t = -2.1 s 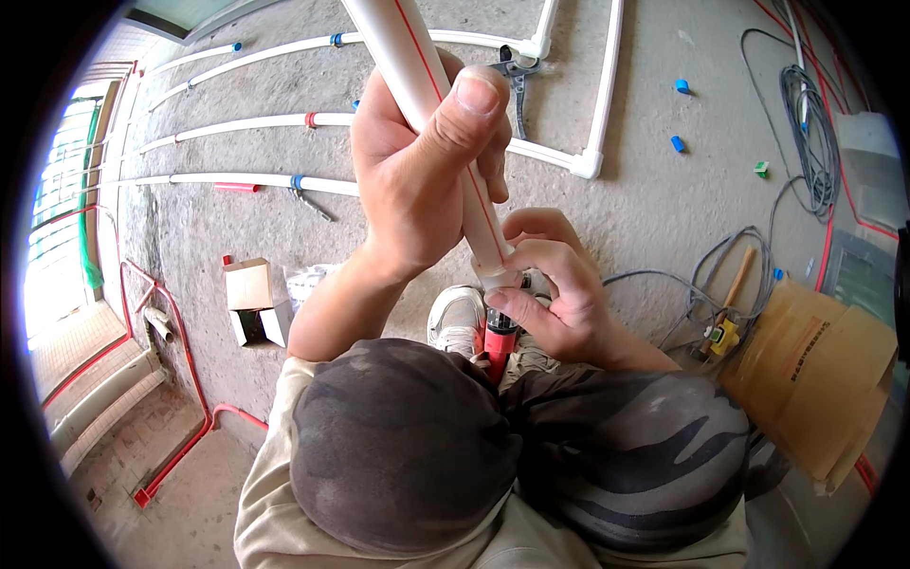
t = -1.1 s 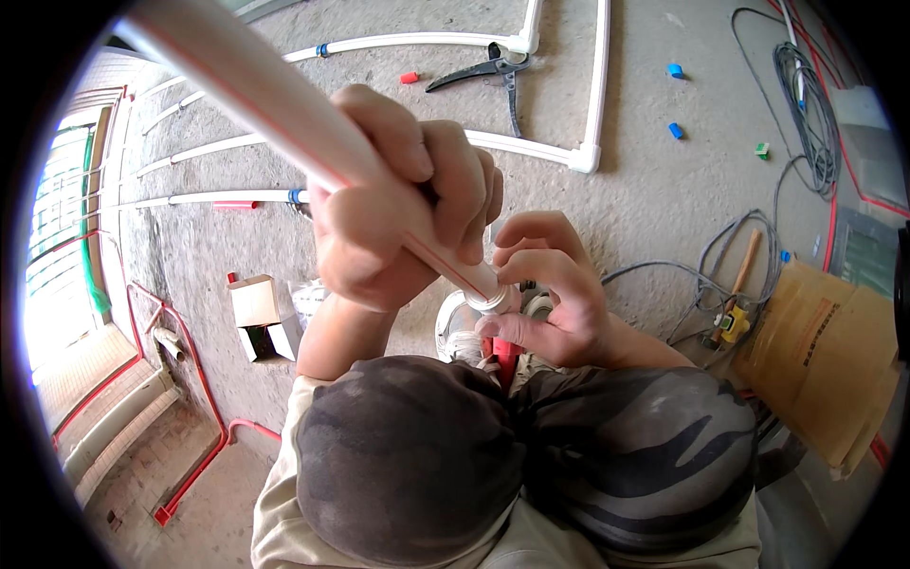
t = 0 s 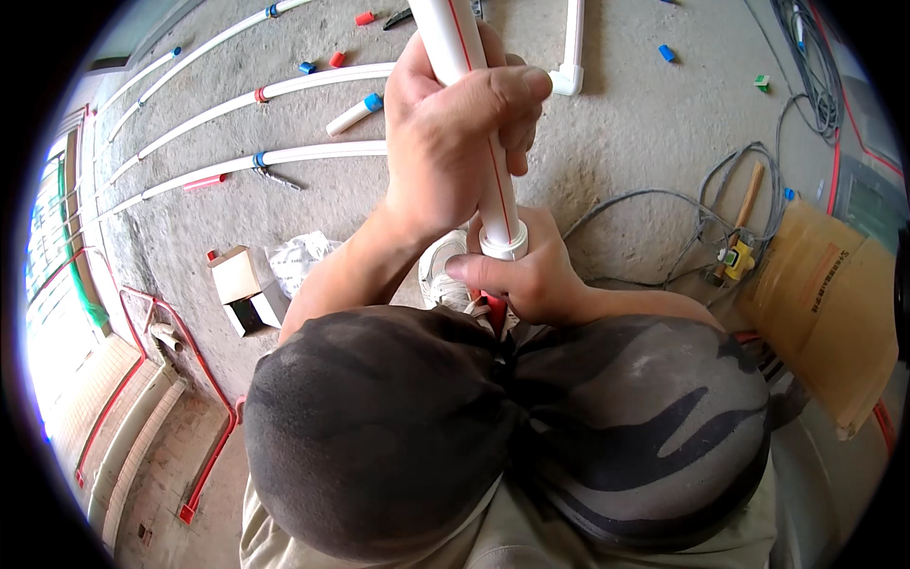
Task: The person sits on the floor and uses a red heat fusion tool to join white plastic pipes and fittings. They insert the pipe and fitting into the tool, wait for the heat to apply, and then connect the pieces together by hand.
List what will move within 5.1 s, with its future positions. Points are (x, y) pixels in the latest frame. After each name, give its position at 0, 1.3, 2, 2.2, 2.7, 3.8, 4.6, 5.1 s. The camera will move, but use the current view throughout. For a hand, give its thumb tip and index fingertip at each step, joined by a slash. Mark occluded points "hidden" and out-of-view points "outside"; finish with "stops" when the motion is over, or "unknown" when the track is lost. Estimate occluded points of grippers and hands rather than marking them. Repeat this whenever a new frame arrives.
white pipe section with coupling: (458, 64) (345, 30) (548, 126) (538, 136) (544, 128) (539, 141) stops
left hand: (535, 76)/(488, 94) (488, 158)/(440, 145) (423, 125)/(421, 105) (411, 135)/(408, 118) (425, 138)/(425, 109) (430, 145)/(430, 117) (404, 232)/(397, 219) (324, 184)/(318, 176)
right hand: (455, 267)/(476, 266) (465, 230)/(444, 194) (576, 142)/(578, 124) (568, 152)/(567, 131) (569, 144)/(568, 124) (588, 161)/(585, 135) (595, 112)/(596, 87) (447, 75)/(439, 61)

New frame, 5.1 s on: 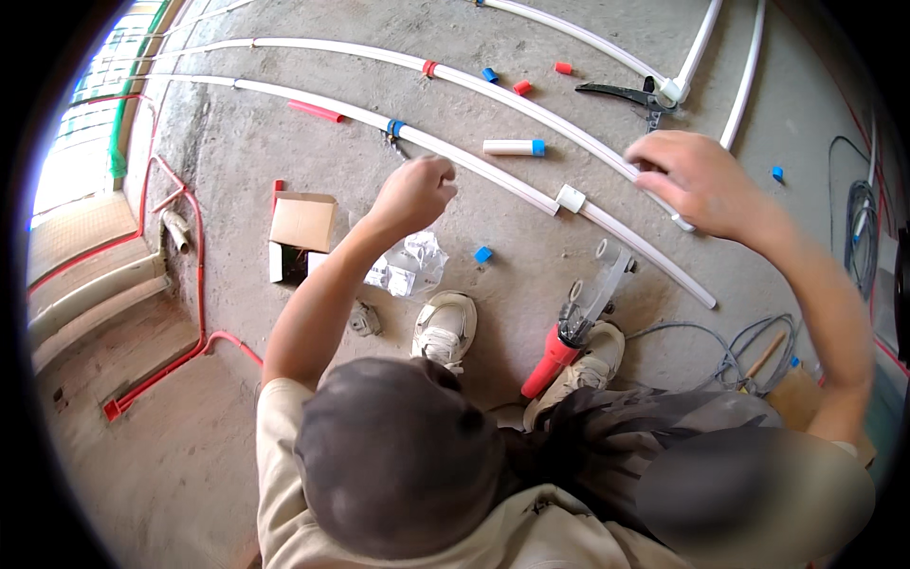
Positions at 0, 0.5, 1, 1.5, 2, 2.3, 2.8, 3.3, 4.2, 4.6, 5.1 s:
white pipe section with coupling: (640, 246) (640, 246) (640, 246) (640, 246) (640, 246) (640, 246) (640, 246) (647, 260) (665, 261) (763, 331) (778, 451)
red heat fusion tool: (574, 326) (574, 326) (574, 326) (574, 326) (574, 326) (574, 326) (574, 326) (574, 326) (556, 293) (610, 275) (698, 167)
short white pipe stub with blue cap: (513, 148) (536, 125) (525, 149) (511, 181) (513, 166) stops
left hand: (453, 192)/(447, 181) (534, 143)/(544, 119) (534, 144)/(541, 123) (528, 168)/(530, 152) (545, 205)/(536, 200) (554, 211)/(539, 202) (579, 209)/(563, 199) (465, 380)/(441, 357) (549, 347)/(540, 329) (590, 322)/(586, 300) (681, 220)/(673, 212)
right hand: (645, 183)/(641, 165) (543, 205)/(543, 194) (546, 209)/(543, 191) (548, 210)/(542, 200) (685, 238)/(692, 235) (737, 421)/(745, 418) (680, 346)/(689, 336) (655, 279)/(662, 263) (643, 255)/(647, 233) (751, 324)/(764, 293) (772, 437)/(797, 405)

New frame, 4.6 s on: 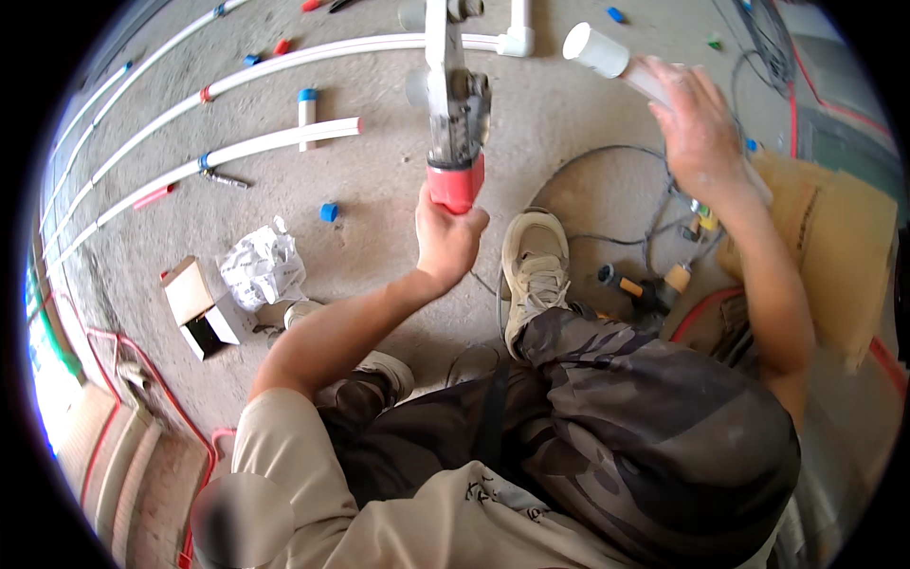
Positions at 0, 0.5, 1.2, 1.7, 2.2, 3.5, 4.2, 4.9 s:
white pipe section with coupling: (673, 97) (774, 195) (631, 159) (652, 223) (575, 156) (549, 136) (553, 143) (551, 143)
red heat fusion tool: (455, 149) outside (406, 205) (423, 190) (408, 181) (396, 182) (398, 187) (374, 185)
left hand: (476, 212)/(460, 193) (426, 23)/(420, 25) (421, 277)/(405, 254) (434, 266)/(413, 243) (430, 257)/(410, 239) (413, 263)/(395, 248) (416, 263)/(392, 250) (351, 233)/(348, 239)
right hand: (659, 106)/(647, 59) (773, 226)/(781, 164) (562, 157)/(568, 145) (611, 216)/(608, 195) (487, 156)/(478, 114) (450, 140)/(457, 114) (455, 150)/(471, 130) (445, 152)/(471, 134)

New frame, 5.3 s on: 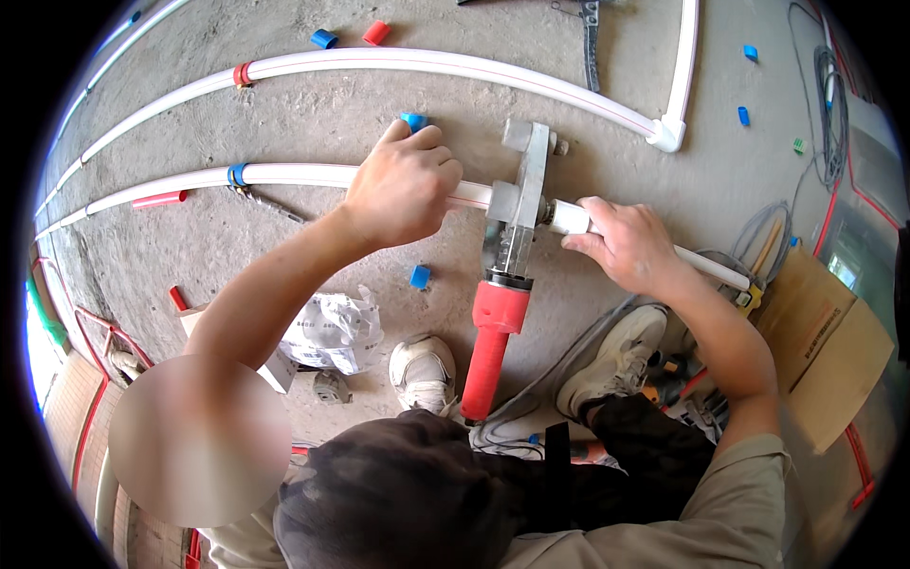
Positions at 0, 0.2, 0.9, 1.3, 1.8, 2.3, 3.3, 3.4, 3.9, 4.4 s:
white pipe section with coupling: (654, 245) (654, 246) (652, 253) (648, 255) (651, 257) (648, 255) (644, 257) (644, 255) (652, 249) (626, 244)
right hand: (567, 242)/(595, 224) (566, 243)/(595, 226) (563, 249)/(580, 221) (559, 250)/(577, 223) (551, 249)/(579, 234) (544, 246)/(574, 235) (537, 242)/(571, 233) (536, 241)/(571, 232) (537, 236)/(568, 225) (541, 238)/(575, 227)

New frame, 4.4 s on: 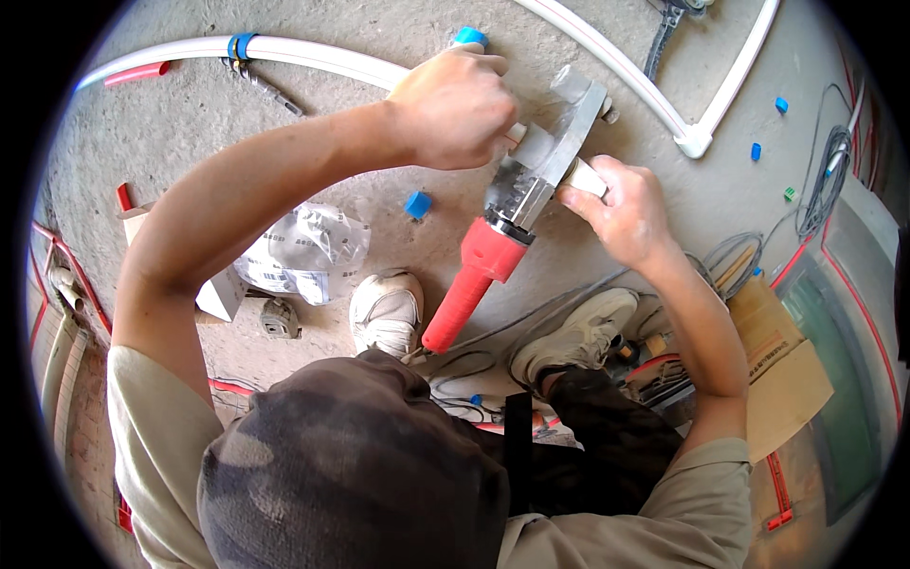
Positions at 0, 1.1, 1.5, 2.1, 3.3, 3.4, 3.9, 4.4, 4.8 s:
white pipe section with coupling: (643, 223) (659, 228) (659, 227) (657, 225) (695, 258) (713, 262) (768, 350) (722, 263) (650, 228)
red heat fusion tool: (512, 219) (512, 219) (512, 219) (512, 219) (596, 246) (616, 251) (572, 297) (124, 229) (365, 33)
left hand: (487, 134)/(471, 125) (494, 132)/(478, 119) (496, 135)/(475, 120) (488, 132)/(480, 116) (571, 357)/(550, 347) (570, 368)/(556, 353) (520, 397)/(511, 378) (327, 260)/(309, 257) (439, 125)/(437, 120)
right hand: (561, 194)/(595, 193) (568, 190)/(601, 188) (570, 191)/(602, 187) (567, 188)/(599, 184) (643, 233)/(653, 221) (673, 236)/(685, 217) (702, 309)/(755, 276) (685, 226)/(703, 197) (560, 178)/(578, 150)

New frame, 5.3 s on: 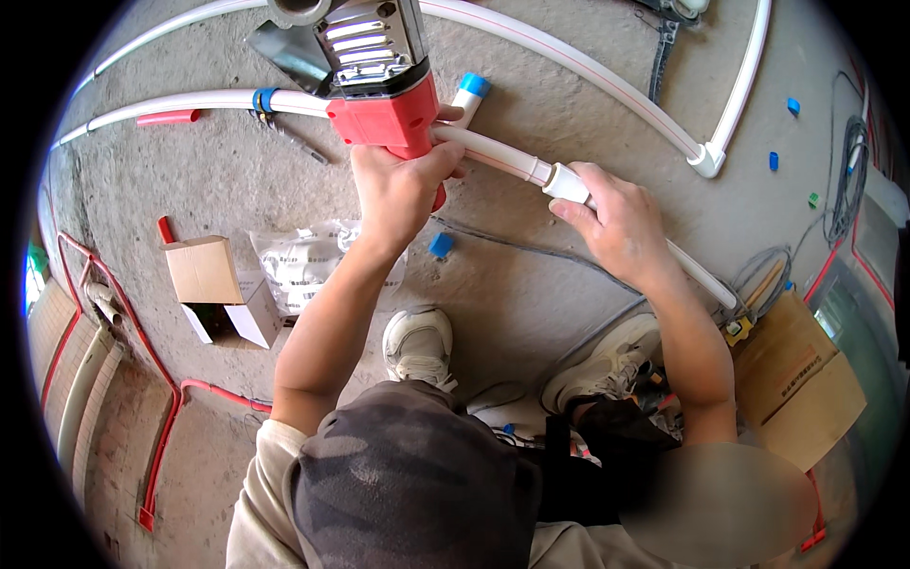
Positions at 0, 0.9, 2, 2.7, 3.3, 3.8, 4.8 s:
white pipe section with coupling: (650, 235) (644, 229) (643, 228) (638, 223) (636, 223) (648, 227) (617, 210)
red heat fusion tool: (377, 78) (406, 74) (455, 101) (482, 98) (490, 96) (413, 115) (339, 59)
left hand: (451, 149)/(452, 154) (458, 147)/(452, 132) (471, 152)/(467, 125) (470, 149)/(473, 129) (470, 155)/(476, 135) (466, 154)/(462, 132) (401, 143)/(399, 97)
right hand: (556, 205)/(572, 173) (552, 205)/(567, 172) (545, 206)/(557, 172) (542, 203)/(554, 174) (538, 203)/(550, 171) (532, 198)/(550, 176) (469, 104)/(444, 93)

